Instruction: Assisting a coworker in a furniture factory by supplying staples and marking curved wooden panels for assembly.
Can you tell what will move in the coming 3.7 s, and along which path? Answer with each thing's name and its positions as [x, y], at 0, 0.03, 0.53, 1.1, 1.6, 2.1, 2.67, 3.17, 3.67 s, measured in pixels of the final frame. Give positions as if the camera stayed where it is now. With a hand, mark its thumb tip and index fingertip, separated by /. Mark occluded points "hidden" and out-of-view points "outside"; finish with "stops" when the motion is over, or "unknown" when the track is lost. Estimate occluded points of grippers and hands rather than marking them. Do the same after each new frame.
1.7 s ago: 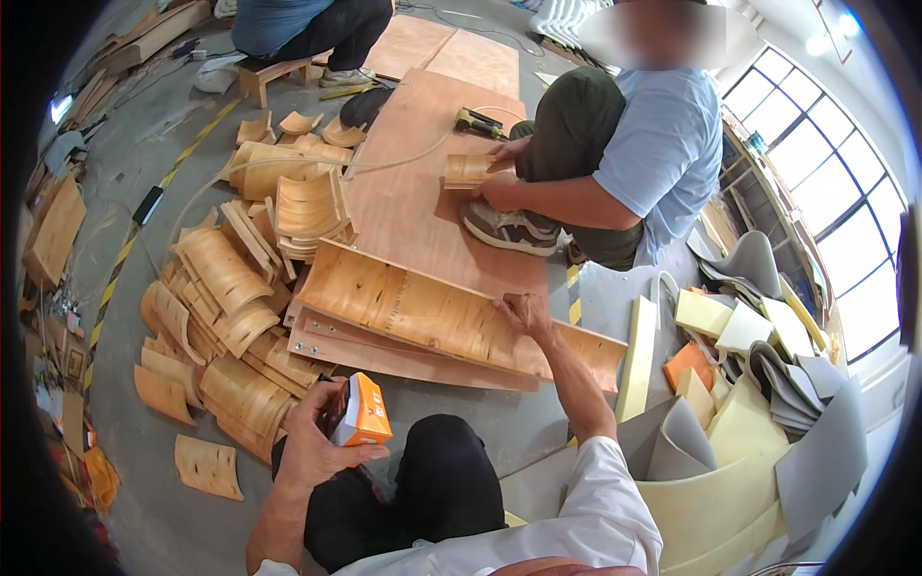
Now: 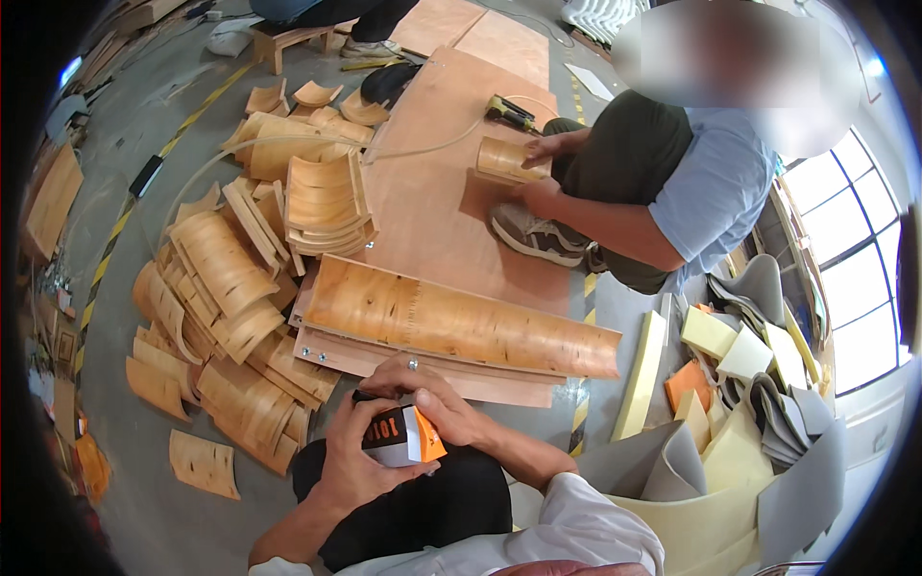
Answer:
orange and black staple box: [402, 435] [399, 433] [385, 409] [387, 372] [391, 356] [393, 349] [386, 348] [368, 355] [342, 350]
left hand: [432, 464]/[392, 409] [432, 463]/[392, 408] [407, 437]/[380, 385] [402, 399]/[386, 347] [415, 383]/[398, 335] [414, 377]/[400, 324] [410, 379]/[390, 325] [388, 392]/[352, 336] [377, 377]/[333, 327]
right hand: [422, 400]/[368, 386] [421, 401]/[367, 387] [391, 396]/[373, 366] [407, 343]/[378, 331] [410, 332]/[388, 318] [408, 318]/[392, 299] [397, 325]/[382, 304] [873, 125]/[873, 122] [585, 342]/[587, 358]

